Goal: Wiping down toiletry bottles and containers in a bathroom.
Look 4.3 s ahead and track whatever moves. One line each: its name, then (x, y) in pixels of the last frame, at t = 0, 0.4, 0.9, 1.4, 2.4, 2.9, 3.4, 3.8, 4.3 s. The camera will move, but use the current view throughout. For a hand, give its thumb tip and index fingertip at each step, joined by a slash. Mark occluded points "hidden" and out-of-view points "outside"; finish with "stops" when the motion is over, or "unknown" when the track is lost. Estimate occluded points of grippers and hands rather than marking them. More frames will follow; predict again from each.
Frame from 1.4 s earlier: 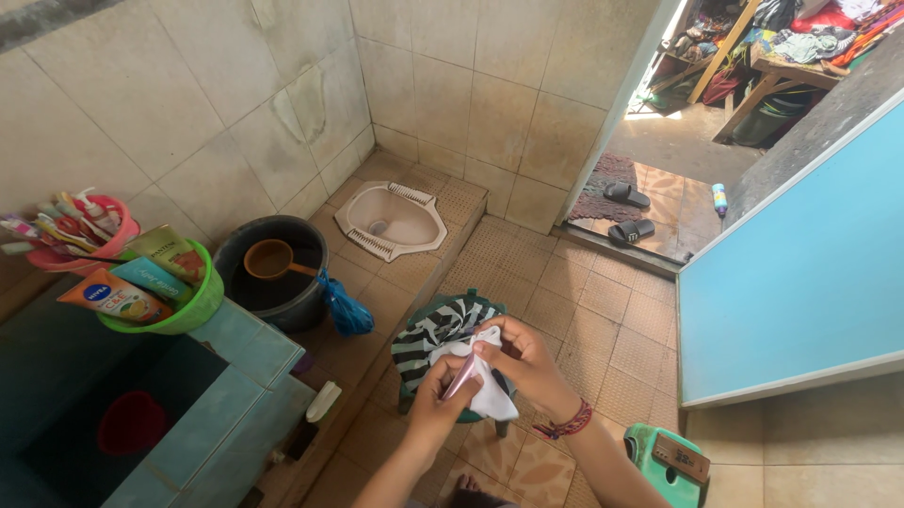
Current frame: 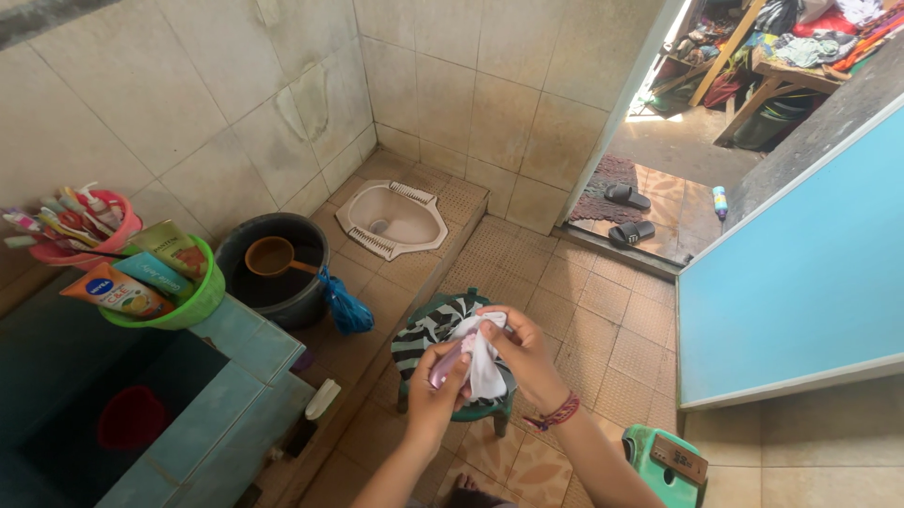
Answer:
small pink bottle with white cap: (451, 363) (454, 360) (471, 374) (467, 368) (460, 363) (459, 369) (468, 379) (474, 372) (475, 370)
left hand: (466, 357)/(465, 351) (458, 357)/(462, 354) (461, 359)/(469, 366) (476, 366)/(478, 363) (470, 364)/(468, 347) (441, 350)/(464, 360) (457, 362)/(488, 378) (462, 362)/(467, 357) (474, 368)/(472, 355)
right hand: (487, 328)/(479, 317) (511, 313)/(479, 320) (487, 342)/(477, 323) (490, 330)/(477, 312) (487, 330)/(473, 313) (488, 347)/(474, 319) (487, 343)/(480, 329) (484, 336)/(472, 312) (487, 332)/(476, 322)

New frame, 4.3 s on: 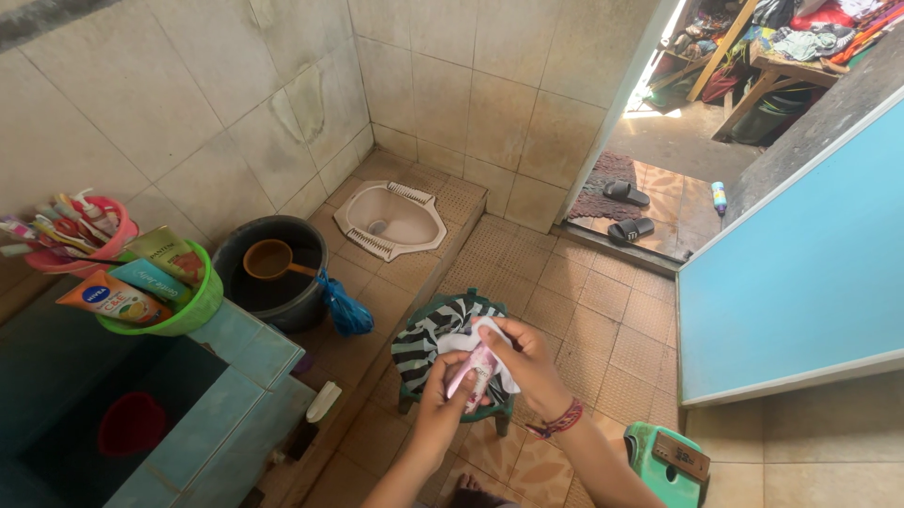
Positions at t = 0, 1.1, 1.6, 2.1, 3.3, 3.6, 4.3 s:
small pink bottle with white cap: (473, 373) (456, 341) (462, 337) (465, 344) (465, 352) (466, 352) (464, 344)
white wiping cloth: (483, 349) (465, 351) (457, 351) (466, 356) (475, 344) (469, 341) (463, 333)
left hand: (472, 371)/(470, 358) (444, 358)/(443, 333) (439, 357)/(446, 336) (444, 359)/(449, 331) (420, 355)/(456, 333) (420, 354)/(459, 333) (411, 345)/(459, 328)
right hand: (485, 335)/(474, 324) (477, 378)/(455, 350) (473, 370)/(445, 345) (468, 358)/(451, 333) (468, 354)/(469, 333) (462, 358)/(456, 334) (462, 350)/(455, 328)

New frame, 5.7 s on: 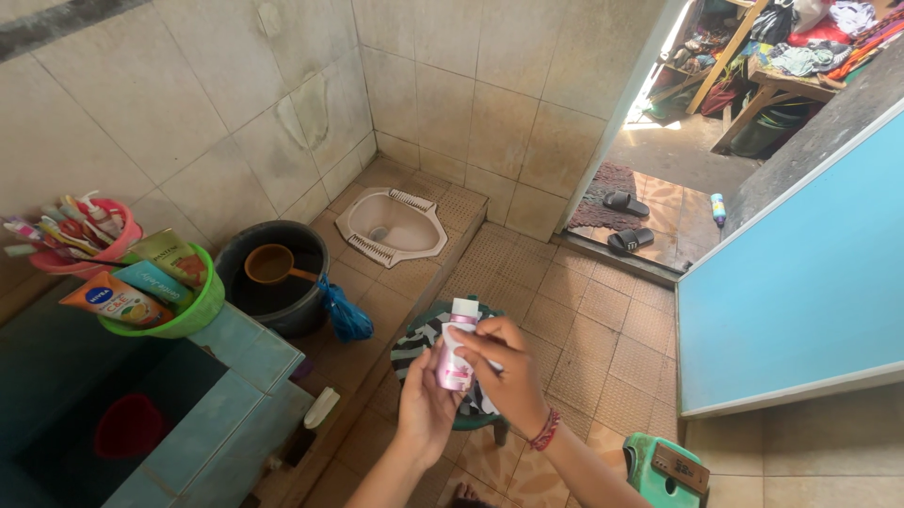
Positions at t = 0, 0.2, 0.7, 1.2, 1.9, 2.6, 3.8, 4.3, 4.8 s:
small pink bottle with white cap: (458, 347) (445, 335) (450, 340) (466, 356) (466, 358) (468, 365) (465, 364) (460, 359) (469, 378)
white wiping cloth: (475, 361) (441, 373) (473, 381) (493, 355) (485, 345) (488, 359) (493, 361) (480, 353) (480, 351)
left hand: (423, 350)/(451, 337) (416, 348)/(439, 331) (430, 351)/(447, 331) (450, 357)/(463, 336) (461, 365)/(459, 335) (468, 366)/(470, 345) (476, 367)/(474, 359) (469, 363)/(467, 357) (465, 367)/(465, 374)
right hand: (460, 354)/(452, 331) (452, 390)/(435, 372) (465, 365)/(458, 342) (485, 326)/(479, 304) (475, 330)/(470, 306) (479, 332)/(478, 299) (488, 328)/(477, 313) stops

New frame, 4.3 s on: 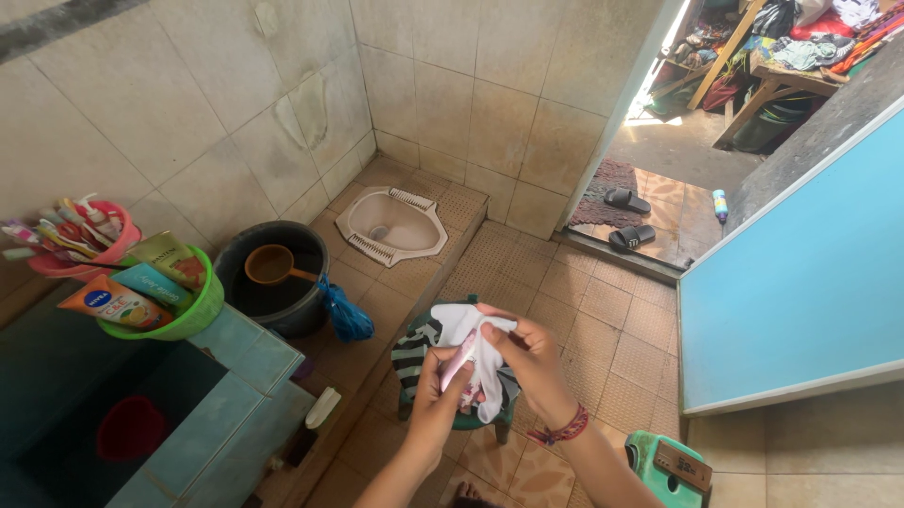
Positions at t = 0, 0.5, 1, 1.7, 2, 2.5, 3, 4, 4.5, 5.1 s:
small pink bottle with white cap: (460, 360) (469, 379) (460, 372) (470, 388) (465, 391) (470, 394) (464, 374) (467, 359) stops
white wiping cloth: (480, 354) (480, 352) (483, 361) (485, 358) (484, 363) (489, 373) (475, 360) (487, 364) (484, 371) (481, 376)
left hand: (469, 364)/(467, 358) (465, 368)/(465, 375) (472, 368)/(467, 365) (464, 370)/(465, 379) (455, 370)/(469, 374) (460, 373)/(468, 383) (454, 361)/(463, 366) (468, 375)/(454, 361) (481, 384)/(464, 369) (467, 371)/(465, 353)
right hand: (489, 330)/(479, 311) (489, 332)/(478, 309) (489, 331)/(474, 315) (492, 341)/(473, 329) (509, 352)/(490, 335) (504, 355)/(485, 341) (486, 344)/(473, 313) (479, 353)/(476, 317) (475, 347)/(471, 331) (481, 357)/(470, 333)

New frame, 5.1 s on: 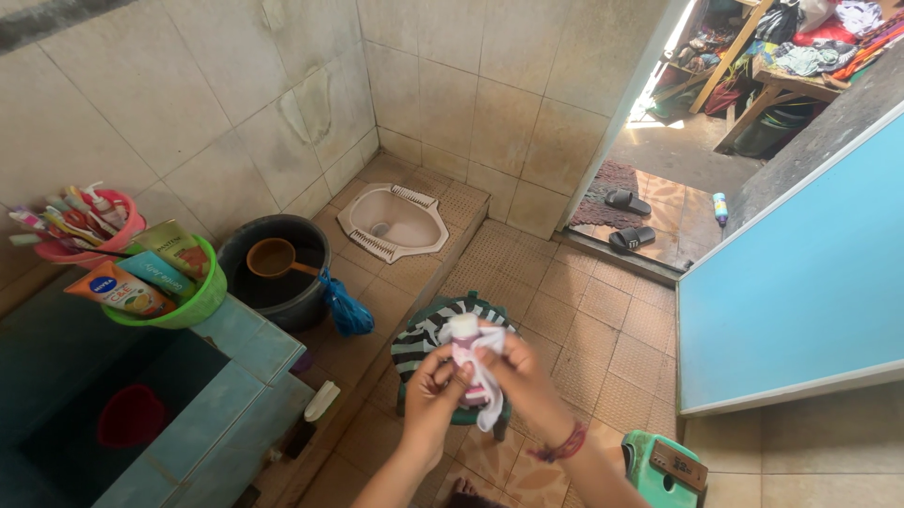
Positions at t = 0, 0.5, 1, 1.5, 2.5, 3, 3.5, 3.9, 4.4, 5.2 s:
small pink bottle with white cap: (469, 358) (444, 340) (435, 337) (474, 366) (464, 353) (457, 336) (453, 333) (455, 330) (449, 327) (467, 354)
white wiping cloth: (483, 371) (470, 390) (457, 370) (475, 348) (460, 337) (470, 350) (461, 338) (463, 350) (459, 371) (464, 324)
left hand: (469, 366)/(467, 349) (449, 357)/(443, 340) (437, 360)/(429, 335) (467, 368)/(467, 346) (458, 363)/(461, 341) (455, 359)/(448, 328) (447, 359)/(444, 327) (440, 362)/(445, 331) (455, 363)/(430, 314) (473, 371)/(456, 328)
right hand: (483, 353)/(473, 329) (459, 379)/(465, 334) (460, 380)/(459, 352) (486, 331)/(481, 310) (474, 346)/(469, 319) (480, 355)/(473, 332) (476, 348)/(468, 322) (472, 367)/(457, 341) (472, 376)/(465, 343) (474, 335)/(473, 304)

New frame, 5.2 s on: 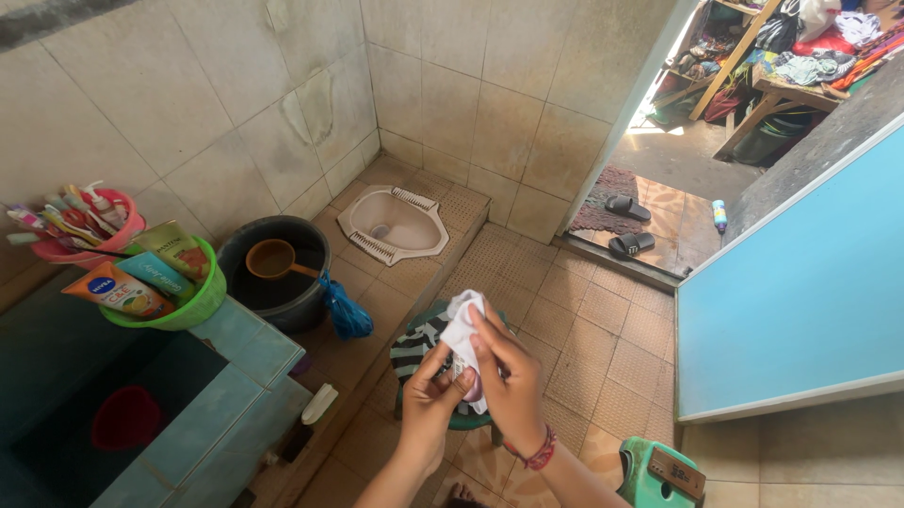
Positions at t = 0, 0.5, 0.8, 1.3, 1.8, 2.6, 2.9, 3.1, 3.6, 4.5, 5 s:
small pink bottle with white cap: (466, 358) (469, 356) (467, 359) (463, 342) (453, 345) (445, 363) (432, 354) (441, 352) (438, 357) (439, 348) (444, 347)
white wiping cloth: (465, 329) (472, 335) (479, 353) (468, 386) (467, 364) (486, 378) (468, 380) (476, 392) (481, 380) (479, 387) (480, 392)
left hand: (472, 376)/(456, 332) (462, 370)/(452, 336) (467, 377)/(458, 338) (457, 373)/(441, 333) (460, 371)/(445, 337) (465, 373)/(449, 339) (441, 359)/(430, 334) (446, 359)/(436, 335) (449, 364)/(437, 339) (440, 355)/(436, 332) (444, 351)/(441, 329)
right hand: (474, 340)/(474, 309) (476, 346)/(484, 311) (482, 332)/(485, 301) (476, 374)/(477, 348) (470, 355)/(469, 325) (493, 346)/(484, 337) (480, 372)/(480, 344) (487, 367)/(489, 337) (487, 357)/(481, 324) (491, 363)/(483, 329) (495, 367)/(494, 331)

